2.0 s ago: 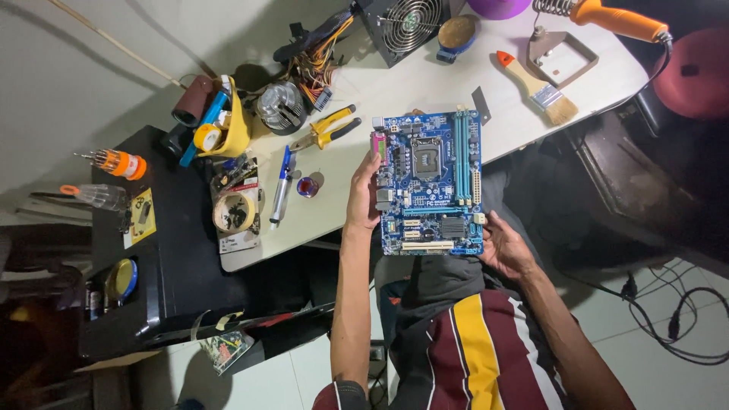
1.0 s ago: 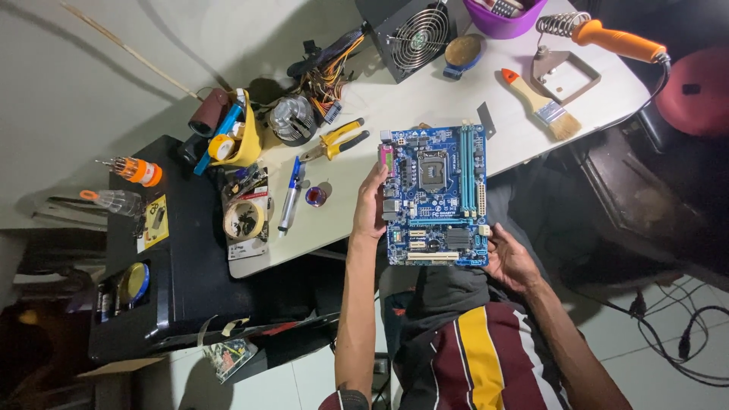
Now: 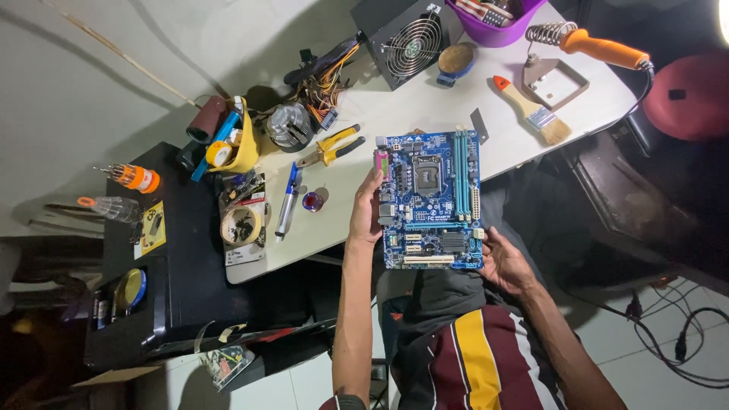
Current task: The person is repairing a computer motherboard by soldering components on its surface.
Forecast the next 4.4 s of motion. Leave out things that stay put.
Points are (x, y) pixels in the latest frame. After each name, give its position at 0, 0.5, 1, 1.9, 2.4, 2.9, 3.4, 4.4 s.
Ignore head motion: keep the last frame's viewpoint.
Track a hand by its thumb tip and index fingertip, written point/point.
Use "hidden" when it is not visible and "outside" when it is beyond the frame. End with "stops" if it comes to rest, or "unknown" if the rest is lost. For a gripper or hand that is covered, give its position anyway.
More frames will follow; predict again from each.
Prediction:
blue computer motherboard: (431, 200) (432, 202) (421, 208) (430, 201) (389, 230) (376, 233) (375, 231) (404, 234)
left hand: (384, 168)/(383, 153) (383, 166)/(392, 156) (373, 165)/(390, 165) (369, 159)/(388, 162) (363, 170)/(383, 169) (373, 190)/(411, 164) (371, 194)/(412, 167) (395, 187)/(420, 172)

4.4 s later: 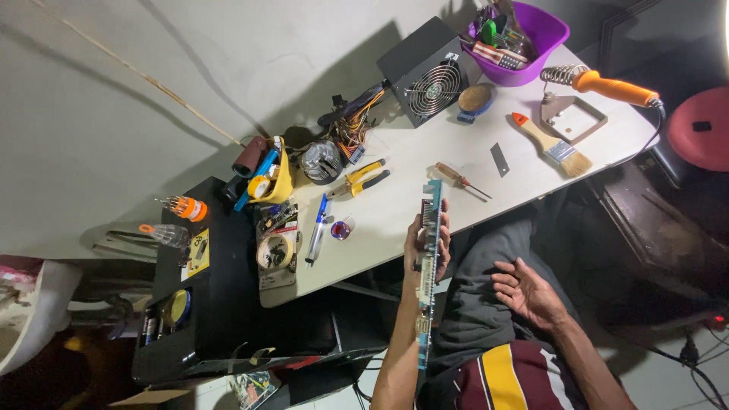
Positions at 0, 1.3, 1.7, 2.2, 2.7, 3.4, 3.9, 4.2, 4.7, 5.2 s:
blue computer motherboard: (428, 264) (440, 263) (432, 269) (424, 280) (428, 285) (431, 290) (430, 289) (427, 287) (434, 299) (427, 320)
left hand: (419, 218)/(443, 203) (381, 243)/(368, 229) (378, 258)/(367, 238) (373, 261)/(368, 240) (377, 262)/(376, 241) (367, 265)/(364, 248) (363, 265)/(362, 260) (358, 272)/(356, 261) (378, 250)/(390, 248) (440, 283)/(466, 281)
right hand: (520, 261)/(495, 263) (523, 261)/(495, 265) (520, 260)/(488, 264) (482, 282)/(467, 273) (481, 280)/(470, 277) (482, 283)/(471, 278) (480, 281)/(469, 276) (478, 284)/(466, 274) (489, 279)/(469, 270) (471, 279)/(456, 268)

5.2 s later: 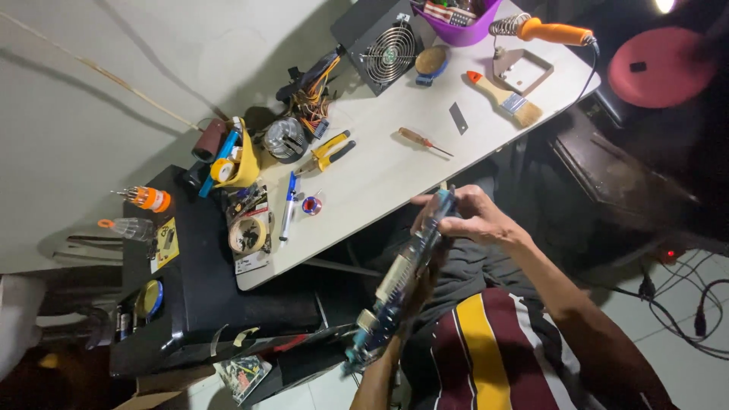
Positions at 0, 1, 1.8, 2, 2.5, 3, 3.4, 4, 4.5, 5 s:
blue computer motherboard: (401, 279) (384, 223) (358, 208) (364, 203) (376, 180) (385, 163) (387, 161) (379, 146) (381, 140) (384, 142)
small brown-handled screwdriver: (424, 141) (424, 141) (424, 141) (413, 134) (410, 81) (386, 52) stops
left hand: (414, 246)/(437, 241) (407, 271)/(387, 252) (367, 237)/(356, 232) (368, 232)/(359, 229) (377, 213)/(372, 207) (384, 195)/(378, 188) (383, 187)/(379, 182) (358, 157)/(351, 165) (356, 162)/(344, 171) (354, 166)/(345, 164)
right hand: (435, 230)/(421, 223) (443, 191)/(432, 192) (431, 147)/(432, 133) (425, 140)/(423, 132) (431, 105)/(430, 98) (448, 154)/(449, 147) (452, 156)/(453, 148) (448, 155)/(445, 150) (443, 158)/(439, 153) (438, 136)/(439, 125)

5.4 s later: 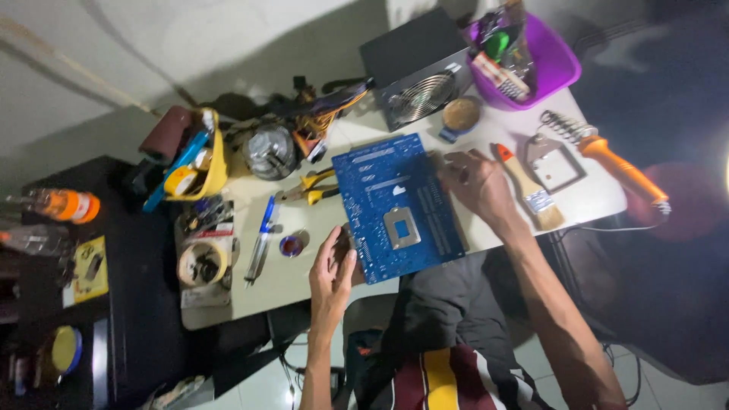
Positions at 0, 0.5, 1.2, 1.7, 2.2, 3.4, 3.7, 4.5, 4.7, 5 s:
small brown-handled screwdriver: (441, 178) (439, 181) (446, 153) (448, 173) stops
small red spool of solder wire: (290, 245) (294, 248) (290, 248) (415, 294) (428, 299) (331, 267) (329, 266) (372, 246) (404, 238) (408, 242)
orange soldering iron: (615, 165) (615, 165) (615, 165) (615, 165) (615, 165) (613, 170) (609, 189) (599, 282) (570, 292) (557, 306)
left hand: (357, 252)/(340, 228) (303, 252)/(293, 237) (301, 245)/(293, 230) (414, 283)/(425, 280) (452, 301)/(456, 293) (342, 251)/(348, 253) (344, 252)/(346, 249) (395, 231)/(396, 231) (426, 232)/(424, 231) (431, 236)/(429, 236)
right hand: (444, 176)/(444, 160) (442, 165)/(436, 146) (453, 160)/(449, 149) (441, 290)/(438, 268) (465, 291)/(461, 287) (606, 164)/(618, 149) (601, 184)/(609, 176) (605, 278)/(611, 276) (557, 273)/(567, 278) (548, 293)/(550, 292)

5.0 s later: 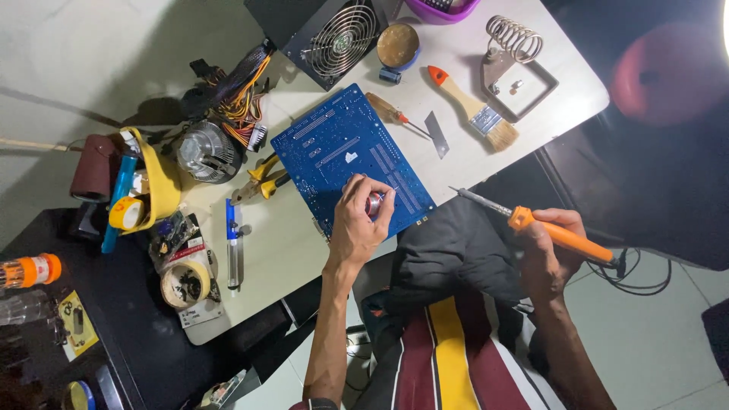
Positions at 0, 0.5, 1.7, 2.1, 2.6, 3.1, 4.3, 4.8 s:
blue computer motherboard: (352, 167) (352, 167) (351, 168) (348, 164) (325, 157) (308, 157) (260, 160) (323, 165)
small red spool of solder wire: (375, 204) (378, 207) hidden (351, 227) (291, 209) (263, 211) (201, 238) (290, 238)
orange soldering iron: (547, 230) (544, 230) (557, 226) stops
left hand: (391, 195)/(390, 195) (396, 197)/(395, 194) (390, 229)/(400, 200) (366, 226)/(384, 198) (327, 212)/(333, 181) (302, 214)/(306, 184) (237, 235)/(231, 212) (327, 241)/(331, 209)
right hand: (535, 219)/(539, 217) (532, 221)/(535, 216) (546, 220)/(545, 216) stops

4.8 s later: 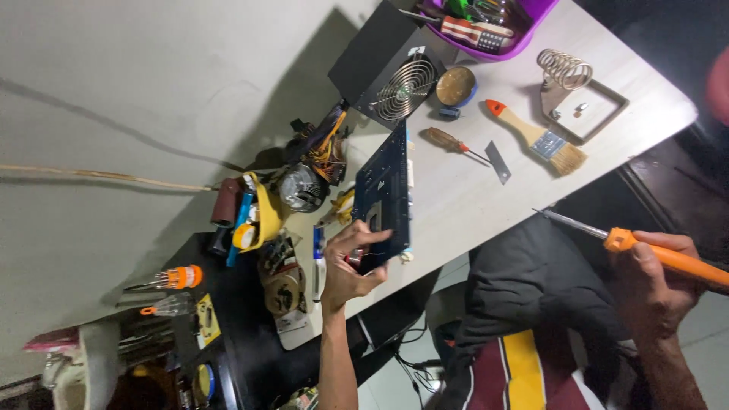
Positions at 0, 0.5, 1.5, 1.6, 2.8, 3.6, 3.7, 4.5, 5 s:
blue computer motherboard: (385, 196) (410, 204) stops
small red spool of solder wire: (355, 257) (412, 260) hidden hidden (442, 232) stops
orange soldering iron: (654, 252) (662, 253) (648, 250) (647, 251) (583, 246) (574, 244) stops
left hand: (386, 261)/(390, 233) (429, 259)/(443, 231) (448, 260)/(457, 233) (448, 261)/(457, 232) (457, 224)/(451, 229) stops
right hand: (639, 245)/(640, 241) (646, 249)/(646, 244) (635, 246)/(632, 240) (633, 245)/(630, 240) (558, 241)/(566, 230) (552, 237)/(558, 227) stops

